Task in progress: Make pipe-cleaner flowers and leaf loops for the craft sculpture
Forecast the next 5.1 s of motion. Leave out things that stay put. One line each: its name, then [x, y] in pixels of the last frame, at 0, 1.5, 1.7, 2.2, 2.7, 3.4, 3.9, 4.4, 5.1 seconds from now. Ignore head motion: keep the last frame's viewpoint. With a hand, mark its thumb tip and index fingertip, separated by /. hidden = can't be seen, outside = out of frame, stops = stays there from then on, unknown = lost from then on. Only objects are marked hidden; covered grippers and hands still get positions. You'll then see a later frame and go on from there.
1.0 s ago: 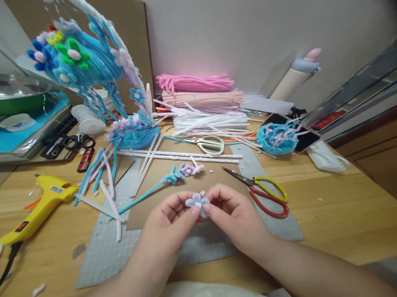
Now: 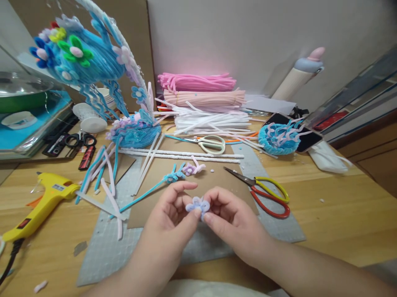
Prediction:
lavender pipe-cleaner flower: [198, 207] [217, 175] [209, 188] [212, 185] [216, 180] [217, 179] [216, 180] [214, 184] [213, 184]
blue pipe-cleaner flower: [171, 177] [171, 181] [168, 184] [172, 181] [186, 208] [186, 214] [188, 211] [187, 209] [187, 207]
blue pipe-cleaner flower: [179, 173] [179, 180] [179, 181] [178, 178] [181, 195] [184, 196] [192, 195] [191, 194] [194, 200]
left hand: [203, 206]/[196, 187] [177, 182]/[184, 175] [177, 181]/[178, 180] [182, 181]/[186, 179] [179, 187]/[200, 183] [185, 192]/[197, 191] [180, 188]/[197, 194] [180, 190]/[190, 194] [195, 201]/[201, 191]
right hand: [199, 213]/[202, 211] [216, 178]/[214, 170] [208, 189]/[206, 180] [209, 187]/[208, 179] [213, 182]/[212, 175] [215, 181]/[214, 175] [214, 182]/[213, 175] [213, 188]/[213, 182] [212, 189]/[212, 181]

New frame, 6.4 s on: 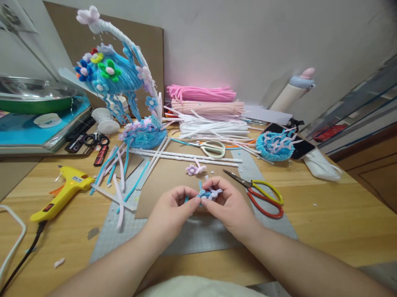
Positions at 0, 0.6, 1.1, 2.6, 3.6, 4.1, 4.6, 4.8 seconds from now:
lavender pipe-cleaner flower: [213, 194] [220, 198] [227, 211] [208, 182] [199, 185] stops
blue pipe-cleaner flower: [187, 200] [184, 208] [189, 215] [170, 181] [170, 190] [164, 184] stops
blue pipe-cleaner flower: [203, 194] [205, 198] [209, 208] [184, 181] [180, 182] stops
pale pink pipe-cleaner flower: [200, 169] [200, 169] [200, 169] [200, 169] [207, 167] [211, 171] stops
left hand: [203, 198]/[199, 199] [196, 205]/[201, 202] [198, 210]/[207, 207] [182, 177]/[180, 172] [171, 184]/[172, 181] [161, 161]/[162, 159] unknown
right hand: [200, 199]/[205, 189] [208, 203]/[211, 190] [215, 213]/[218, 205] [211, 183]/[209, 178] [211, 167]/[204, 166] [225, 177]/[213, 166] [222, 171]/[217, 167] [219, 172]/[215, 169]

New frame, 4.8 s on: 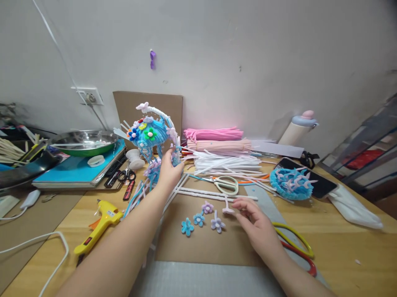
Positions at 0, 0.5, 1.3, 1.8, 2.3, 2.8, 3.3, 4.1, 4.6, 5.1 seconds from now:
blue pipe-cleaner flower: [187, 227] [187, 227] [187, 227] [187, 227] [197, 216] stops
blue pipe-cleaner flower: [199, 219] [199, 219] [199, 219] [199, 219] [204, 216] stops
pale pink pipe-cleaner flower: [228, 210] [226, 210] [226, 210] [225, 208] [219, 215] stops
left hand: [182, 163]/[177, 147] [182, 158]/[176, 145] [184, 153]/[171, 133] [193, 207]/[191, 186] [190, 213]/[195, 204] [183, 199]/[183, 182] [163, 121]/[166, 118] [168, 116]/[162, 119] [202, 168]/[198, 176] [200, 256]/[207, 261]
right hand: [237, 212]/[232, 209] [234, 213]/[229, 210] [234, 216]/[228, 214] [232, 211]/[227, 205] [225, 224]/[216, 208] [232, 212]/[229, 199] [231, 216]/[228, 203] [230, 218]/[227, 206] [236, 212]/[232, 208] [333, 166]/[292, 159]

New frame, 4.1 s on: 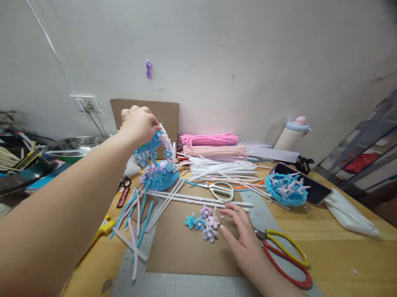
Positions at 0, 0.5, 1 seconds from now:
left hand: [162, 124]/[156, 126] [193, 176]/[190, 184] [191, 268]/[199, 273]
right hand: [224, 226]/[221, 214] [229, 220]/[225, 216] [319, 174]/[281, 166]

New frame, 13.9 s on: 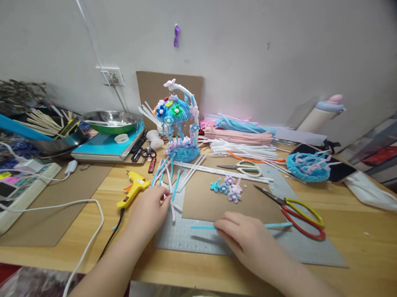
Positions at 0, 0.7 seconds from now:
left hand: [169, 198]/[170, 202] [176, 180]/[175, 185]
right hand: [224, 229]/[218, 233] [220, 162]/[216, 154]

